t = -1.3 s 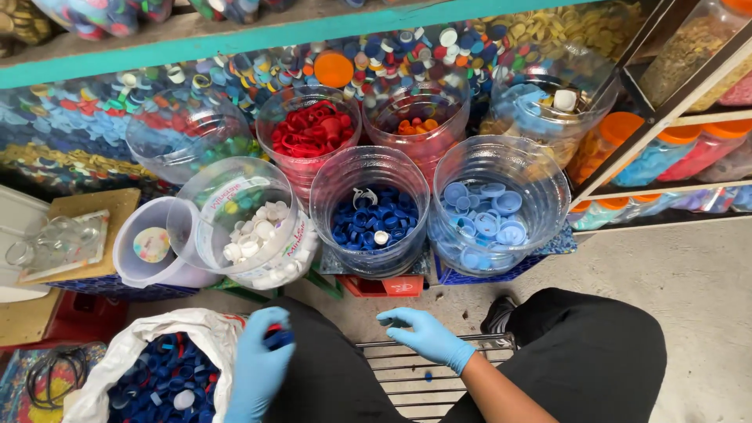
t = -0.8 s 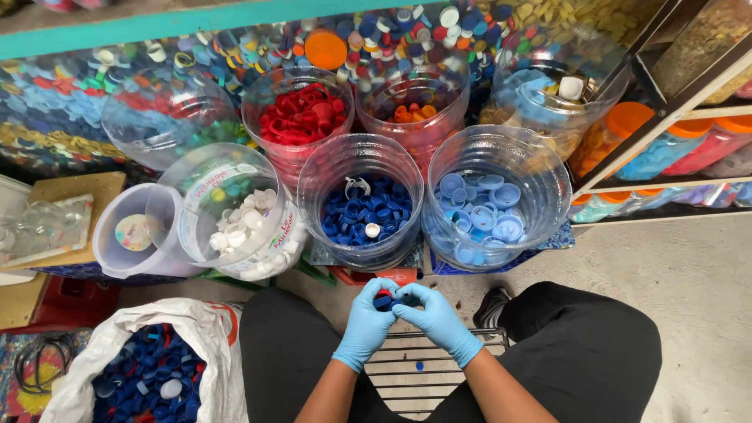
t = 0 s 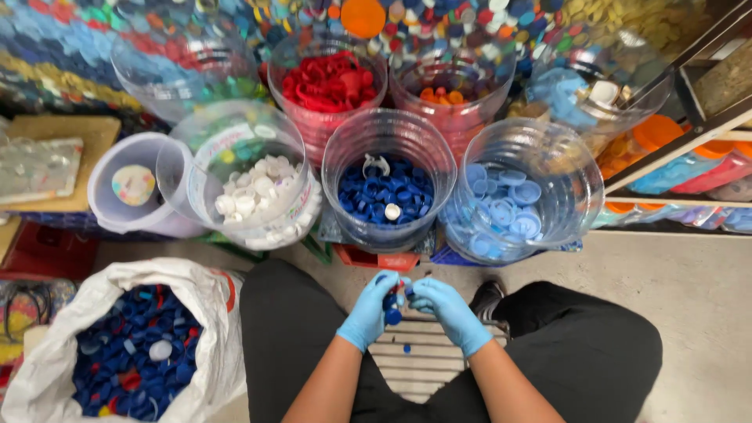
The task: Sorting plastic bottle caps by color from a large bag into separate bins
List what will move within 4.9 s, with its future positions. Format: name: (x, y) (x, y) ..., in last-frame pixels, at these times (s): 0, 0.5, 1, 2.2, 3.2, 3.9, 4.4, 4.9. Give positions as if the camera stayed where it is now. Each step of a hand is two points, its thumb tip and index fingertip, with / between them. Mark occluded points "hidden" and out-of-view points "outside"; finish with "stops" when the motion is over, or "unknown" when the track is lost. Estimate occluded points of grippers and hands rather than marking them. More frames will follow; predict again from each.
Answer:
handful of blue and red bottle caps: (391, 308) (375, 285) (377, 282) (388, 283) (399, 286) (402, 291) (399, 292) (405, 296)
dark blue bottle cap: hidden hidden (403, 293) (452, 106) (445, 130) (434, 118) hidden hidden
left hand: (399, 275)/(397, 282) (385, 265)/(383, 271) (388, 270)/(385, 274) (406, 271)/(398, 291) (419, 277)/(404, 295) (421, 282)/(404, 299) (420, 283)/(402, 300) (410, 292)/(414, 294)
right hand: (409, 287)/(408, 289) (400, 291)/(395, 292) (395, 297)/(399, 292) (449, 121)/(464, 93) (437, 137)/(450, 109) (429, 130)/(431, 97) (431, 171)/(430, 147) (398, 305)/(398, 289)

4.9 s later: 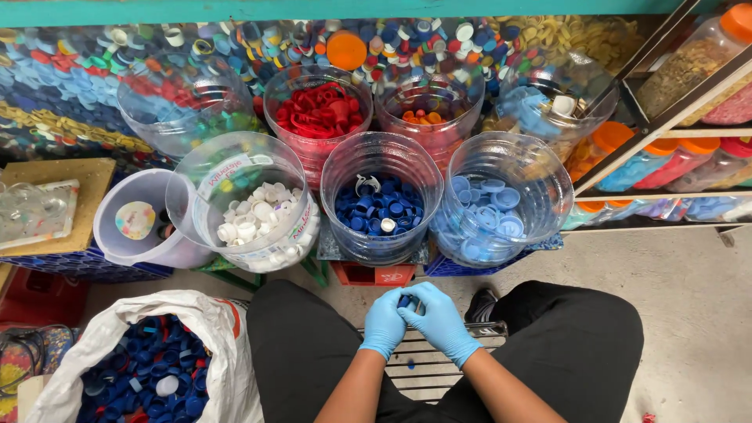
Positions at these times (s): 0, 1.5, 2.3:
dark blue bottle cap: (405, 302) (385, 153) hidden
right hand: (402, 311)/(400, 297) (396, 147)/(420, 100) (406, 305)/(404, 291)

